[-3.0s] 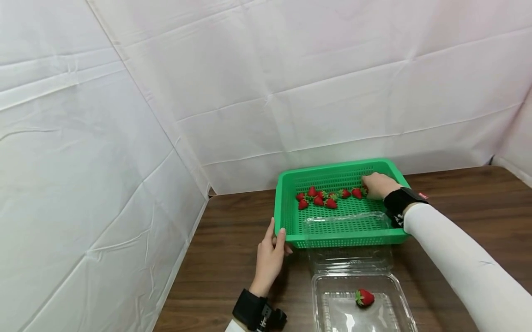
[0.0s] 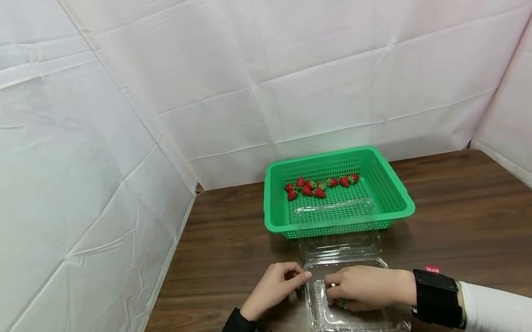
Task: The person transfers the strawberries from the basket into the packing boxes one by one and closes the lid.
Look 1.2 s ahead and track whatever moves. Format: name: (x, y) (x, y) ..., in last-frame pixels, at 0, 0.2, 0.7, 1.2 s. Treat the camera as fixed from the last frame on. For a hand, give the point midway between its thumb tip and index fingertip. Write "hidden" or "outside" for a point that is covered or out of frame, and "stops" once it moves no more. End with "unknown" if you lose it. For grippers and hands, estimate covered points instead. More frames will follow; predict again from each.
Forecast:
left hand: (310, 273) (310, 272) (291, 249) (274, 226)
right hand: (338, 300) (338, 300) (336, 297) (326, 225)

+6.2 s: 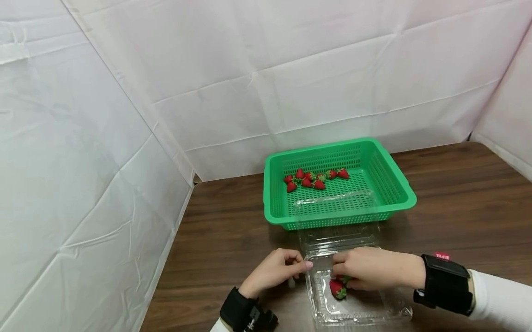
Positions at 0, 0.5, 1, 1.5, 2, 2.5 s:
left hand: (309, 265) (309, 265) (308, 264) (281, 238) (274, 224) unknown
right hand: (341, 279) (339, 278) (339, 279) (330, 262) (341, 201) unknown

